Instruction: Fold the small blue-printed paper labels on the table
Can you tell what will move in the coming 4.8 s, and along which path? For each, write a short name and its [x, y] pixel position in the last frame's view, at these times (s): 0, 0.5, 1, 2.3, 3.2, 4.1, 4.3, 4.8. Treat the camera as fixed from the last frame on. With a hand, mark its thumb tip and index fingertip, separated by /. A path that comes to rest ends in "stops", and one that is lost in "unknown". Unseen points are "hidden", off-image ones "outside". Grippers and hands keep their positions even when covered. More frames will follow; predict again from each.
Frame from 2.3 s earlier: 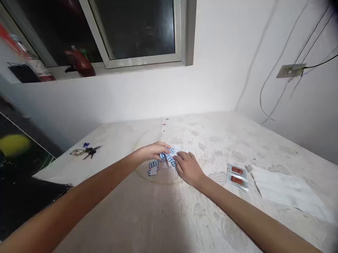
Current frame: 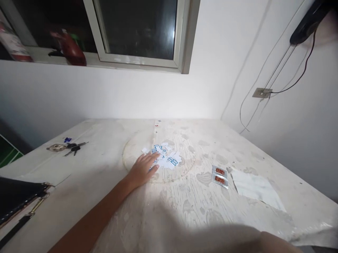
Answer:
left hand: [157, 164]/[160, 155] [159, 163]/[163, 155] [157, 160]/[159, 155] [158, 163]/[160, 155] [162, 164]/[164, 152] [138, 143]/[136, 135] [139, 144]/[137, 135] [139, 143]/[139, 136]

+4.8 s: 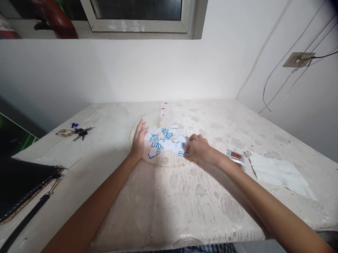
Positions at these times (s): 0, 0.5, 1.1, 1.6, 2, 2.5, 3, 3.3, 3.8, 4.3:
blue-printed paper label: [153, 153] [153, 153] [153, 153] [158, 151] [169, 145] [167, 145] [169, 144] [169, 144] [170, 141] [172, 141]
blue-printed paper label: [183, 151] [184, 151] [184, 152] [179, 151] [183, 145] [181, 146] [179, 146] [177, 143] [176, 139] hidden
left hand: [143, 127]/[142, 119] [144, 128]/[145, 120] [145, 128]/[147, 121] [164, 138]/[163, 132] [170, 144]/[162, 153] [166, 144]/[162, 154] [167, 145]/[169, 155] [169, 144]/[169, 147] [171, 142]/[168, 150] [173, 145]/[169, 151]
right hand: [186, 155]/[188, 155] [188, 156]/[184, 151] [188, 157]/[183, 148] [185, 155]/[178, 145] [183, 150]/[182, 146] [186, 152]/[185, 155] [184, 147]/[181, 148] [182, 141]/[177, 141] [180, 139]/[178, 133] [177, 141]/[176, 137]

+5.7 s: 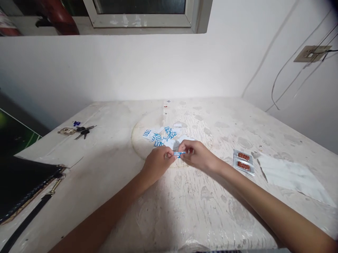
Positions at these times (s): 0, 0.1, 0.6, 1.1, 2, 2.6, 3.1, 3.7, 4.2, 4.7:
blue-printed paper label: hidden hidden [186, 144] [186, 148] [185, 144] [181, 152] [182, 151] hidden hidden hidden
left hand: [175, 157]/[172, 160] [174, 159]/[171, 163] [173, 159]/[172, 164] [172, 158]/[171, 164] [171, 155]/[168, 162] [172, 155]/[171, 161] [170, 155]/[173, 160] [171, 156]/[172, 150] [171, 154]/[174, 155] [172, 155]/[173, 161]
right hand: [183, 155]/[180, 155] [184, 158]/[180, 157] [189, 148]/[187, 144] [190, 153]/[178, 148] [190, 141]/[188, 142] [185, 149]/[186, 148] [185, 151]/[188, 151] [183, 149]/[181, 150] [183, 155]/[176, 151] [182, 155]/[177, 155]

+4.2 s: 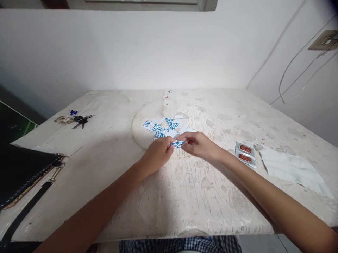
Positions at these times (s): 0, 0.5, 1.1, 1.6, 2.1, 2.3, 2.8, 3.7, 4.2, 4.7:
blue-printed paper label: [177, 144] [178, 144] [178, 144] [179, 145] [175, 138] [176, 139] [175, 138] [177, 145] [177, 145] [177, 142]
left hand: [172, 145]/[175, 146] [173, 145]/[173, 151] [174, 146]/[175, 148] [175, 145]/[175, 150] [170, 138]/[170, 144] [170, 139]/[170, 144] [170, 138]/[169, 145] [172, 147]/[172, 152] [173, 146]/[173, 153] [173, 143]/[172, 148]
right hand: [185, 146]/[177, 142] [184, 146]/[177, 146] [186, 146]/[177, 146] [191, 135]/[187, 134] [187, 142]/[185, 137] [189, 143]/[184, 136] [190, 136]/[187, 133] [187, 146]/[187, 148] [183, 146]/[183, 144] [194, 131]/[189, 126]

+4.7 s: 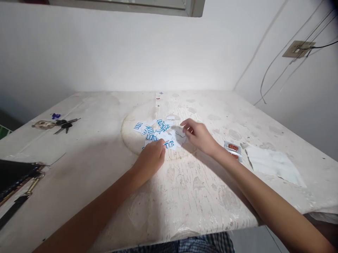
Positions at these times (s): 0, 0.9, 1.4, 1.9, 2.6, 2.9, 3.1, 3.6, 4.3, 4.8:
blue-printed paper label: [168, 145] [170, 149] [168, 151] [168, 150] [157, 132] [161, 135] [161, 136] [168, 150] [169, 147] [163, 138]
blue-printed paper label: [180, 137] [177, 138] [169, 149] hidden hidden hidden hidden hidden hidden hidden
left hand: [164, 146]/[164, 151] [166, 149]/[162, 155] [164, 154]/[162, 157] [163, 152]/[165, 156] [153, 135]/[154, 138] [157, 138]/[157, 142] [157, 139]/[157, 141] [161, 150]/[161, 152] [164, 150]/[162, 152] [158, 142]/[157, 143]
right hand: [185, 133]/[180, 129] [181, 136]/[176, 138] [176, 148]/[175, 150] [174, 150]/[173, 145] [172, 151]/[166, 144] [171, 146]/[168, 144] [179, 137]/[172, 136] [176, 147]/[175, 150] [173, 149]/[171, 144] [176, 144]/[175, 145]

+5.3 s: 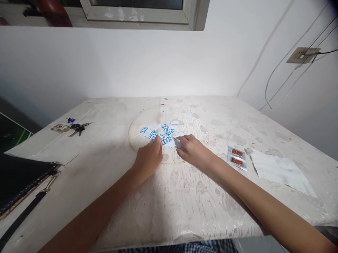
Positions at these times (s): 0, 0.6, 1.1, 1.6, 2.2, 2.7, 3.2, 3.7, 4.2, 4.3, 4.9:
blue-printed paper label: [166, 141] [166, 140] [165, 140] [169, 149] [171, 151] stops
blue-printed paper label: [177, 143] [173, 152] [172, 152] [175, 146] hidden hidden hidden hidden hidden hidden hidden
blue-printed paper label: hidden hidden hidden hidden hidden hidden hidden [181, 140] [182, 139] [182, 139] [181, 148]
left hand: [161, 143]/[160, 145] [161, 143]/[160, 144] [160, 143]/[159, 144] [164, 151]/[162, 152] [165, 153]/[167, 156] [169, 152]/[168, 156] [171, 152]/[168, 155] stops
right hand: [179, 149]/[176, 142] [177, 164]/[169, 150] [178, 159]/[168, 149] [180, 141]/[179, 143] [177, 150]/[181, 151] [177, 152]/[174, 147] [181, 145]/[177, 143] [186, 146]/[183, 143] [187, 145]/[185, 144] [188, 145]/[187, 145] [184, 149]/[185, 149]

